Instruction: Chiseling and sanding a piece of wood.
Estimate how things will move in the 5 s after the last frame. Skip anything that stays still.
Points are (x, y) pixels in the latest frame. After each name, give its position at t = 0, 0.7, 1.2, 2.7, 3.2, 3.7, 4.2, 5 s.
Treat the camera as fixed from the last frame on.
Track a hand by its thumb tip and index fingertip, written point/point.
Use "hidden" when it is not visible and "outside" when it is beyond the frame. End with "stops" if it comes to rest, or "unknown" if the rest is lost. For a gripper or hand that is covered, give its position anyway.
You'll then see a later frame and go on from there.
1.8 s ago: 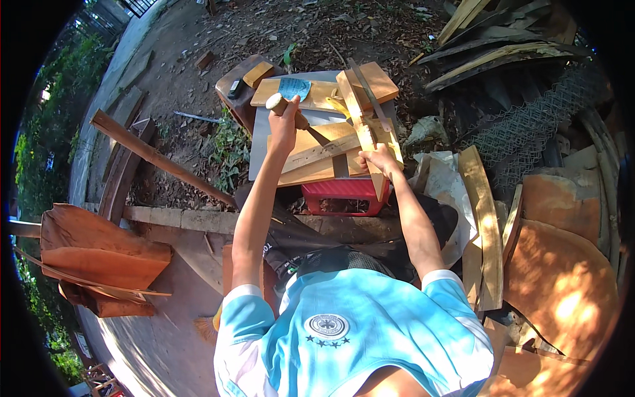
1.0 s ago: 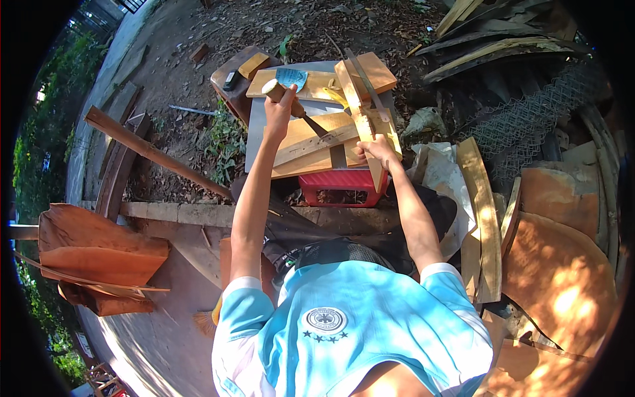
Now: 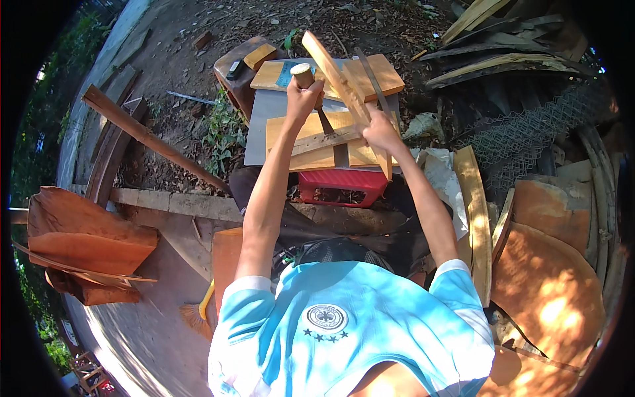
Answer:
chisel with wooden handle: (315, 97) (311, 98) (301, 103) (310, 100) (295, 123) (312, 98) (299, 108) (301, 104)
long notched wooden stick with pointed end: (349, 96) (390, 35) (376, 18) (350, 99) (348, 104) stops
left hand: (323, 81)/(315, 82) (317, 82)/(309, 82) (306, 86)/(299, 86) (313, 83)/(307, 82) (302, 101)/(300, 101) (318, 77)/(310, 72) (295, 86)/(287, 85) (300, 83)/(291, 81)
right hand: (357, 124)/(360, 111) outside outside (350, 128)/(359, 112) stops

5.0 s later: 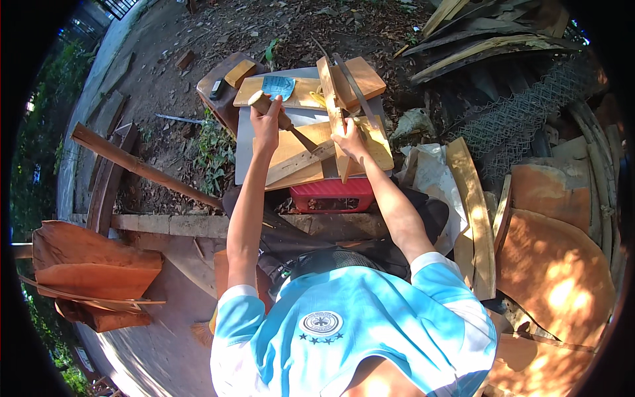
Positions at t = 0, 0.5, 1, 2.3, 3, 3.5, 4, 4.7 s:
left hand: (279, 99)/(270, 97) (279, 96)/(272, 93) (295, 89)/(285, 87) (272, 94)/(264, 96) (270, 96)/(264, 98) (279, 91)/(272, 95) (278, 90)/(271, 94) (283, 89)/(276, 91)

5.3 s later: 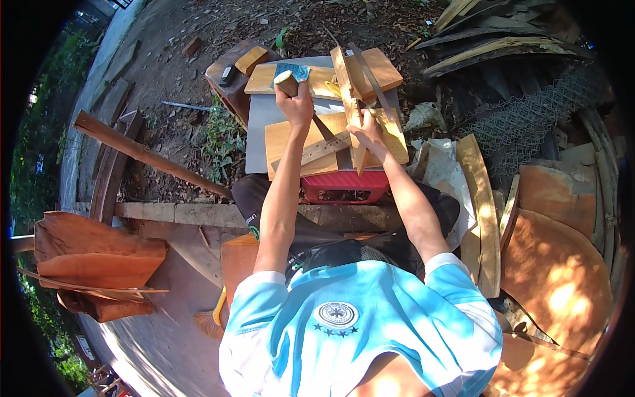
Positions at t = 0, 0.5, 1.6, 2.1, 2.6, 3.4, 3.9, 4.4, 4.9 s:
chisel with wooden handle: (304, 107) (301, 110) (308, 113) (305, 113) (309, 115) (313, 104) (315, 105) (323, 108) (313, 116)
long notched wooden stick with pointed end: (350, 104) (326, 79) (313, 89) (313, 92) (351, 102) stops
left hand: (303, 80)/(293, 81) (297, 83)/(288, 84) (296, 79)/(284, 77) (293, 85)/(283, 85) (308, 91)/(297, 89) (314, 93)/(311, 82) (317, 93)/(312, 89) (330, 93)/(327, 91) (323, 94)/(314, 87)
right hand: (349, 127)/(357, 113) (340, 105)/(341, 82) (304, 75)/(278, 55) (330, 107)/(302, 79) (347, 122)/(350, 127) stops

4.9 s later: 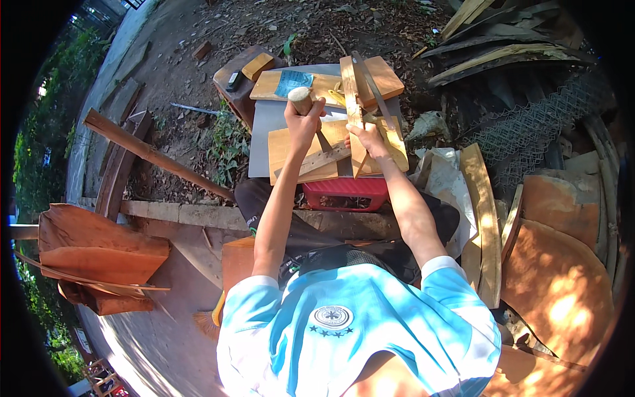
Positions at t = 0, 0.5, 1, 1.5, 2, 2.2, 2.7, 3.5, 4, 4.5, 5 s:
chisel with wooden handle: (313, 121) (299, 125) (310, 124) (324, 127) (320, 125) (314, 118) (308, 116) (305, 119) (296, 119) (299, 126) (318, 121)
long notched wooden stick with pointed end: (353, 111) (354, 112) (353, 111) (344, 98) (333, 115) (395, 42) (378, 23) (355, 102) (349, 105) (353, 102) (353, 101)
left hand: (322, 100)/(314, 93) (301, 113)/(298, 109) (315, 114)/(312, 110) (336, 126)/(333, 124) (327, 114)/(326, 118) (319, 111)/(318, 115) (313, 107)/(311, 106) (303, 104)/(301, 108) (294, 102)/(292, 103) (295, 111)/(293, 112) (326, 112)/(322, 115)
right hand: (348, 126)/(348, 130) (348, 126)/(348, 130) (348, 126)/(348, 129) (353, 123)/(354, 111) (367, 144)/(339, 100) (349, 22)/(346, 6) outside (348, 123)/(353, 117) (342, 125)/(355, 116) (346, 122)/(360, 113) (346, 122)/(361, 112)

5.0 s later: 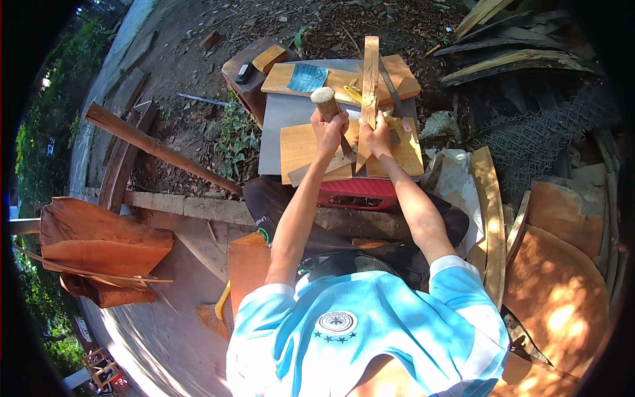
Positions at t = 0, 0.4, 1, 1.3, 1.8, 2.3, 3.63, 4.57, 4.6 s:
chisel with wooden handle: (334, 120) (315, 126) (333, 121) (343, 127) (353, 143) (354, 141) (321, 143) (322, 126) (322, 125)
long notched wooden stick with pointed end: (369, 100) (369, 99) (368, 100) (384, 109) (366, 151) (377, 142) (362, 116) stops
left hand: (344, 112)/(339, 114) (311, 110)/(307, 109) (340, 114)/(337, 116) (358, 132)/(353, 133) (372, 147)/(370, 142) (369, 147)/(368, 138) (341, 151)/(330, 142) (329, 117)/(323, 113) (329, 118)/(323, 113)
right hand: (361, 121)/(376, 112) (362, 122)/(375, 112) (361, 121)/(373, 111) (383, 144)/(389, 126) (400, 201)/(409, 178) (401, 198)/(405, 191) (362, 134)/(370, 130) stops

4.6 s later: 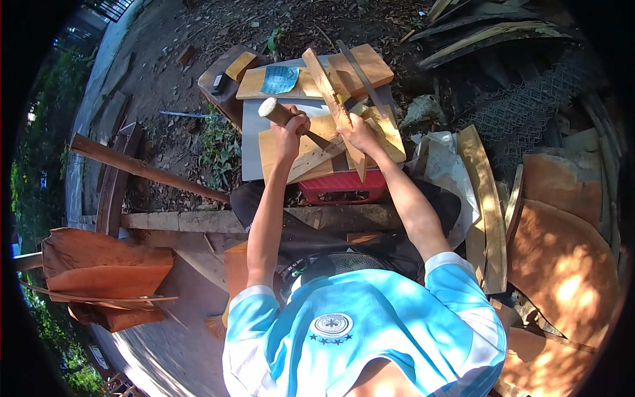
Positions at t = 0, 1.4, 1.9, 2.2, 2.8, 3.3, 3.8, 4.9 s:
chisel with wooden handle: (295, 125) (305, 119) (307, 114) (293, 119) (297, 114) (297, 114) (294, 127) (297, 119)
left hand: (301, 116)/(294, 113) (317, 116)/(311, 111) (321, 111)/(315, 108) (299, 112)/(296, 110) (306, 111)/(302, 105) (306, 112)/(302, 109) (300, 119)/(295, 116) (306, 110)/(303, 110)

